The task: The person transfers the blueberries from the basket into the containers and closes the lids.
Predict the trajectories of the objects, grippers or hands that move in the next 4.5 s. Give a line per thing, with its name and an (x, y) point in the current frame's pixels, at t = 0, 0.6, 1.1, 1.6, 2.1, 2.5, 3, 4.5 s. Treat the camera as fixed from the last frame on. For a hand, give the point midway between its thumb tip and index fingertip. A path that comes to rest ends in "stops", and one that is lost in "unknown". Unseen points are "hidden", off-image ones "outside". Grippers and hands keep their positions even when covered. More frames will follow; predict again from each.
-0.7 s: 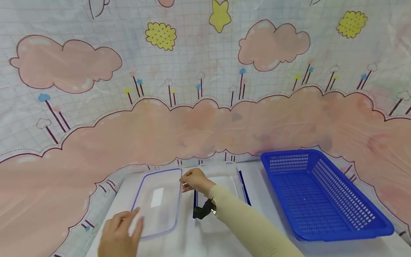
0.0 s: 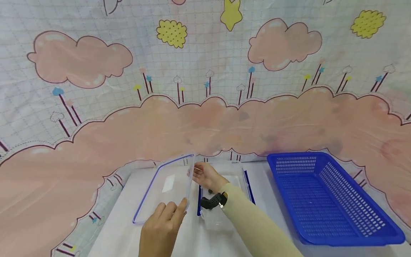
clear plastic lid with blue rim: (167, 188) (188, 185) (171, 199) (187, 193) (218, 185) (224, 185) (225, 187) (226, 188)
left hand: (183, 206) (196, 205) (141, 225) (160, 216) (190, 206) (197, 204) (200, 208) (200, 173)
right hand: (187, 166) (170, 166) (191, 170) (205, 166) (231, 163) (236, 162) stops

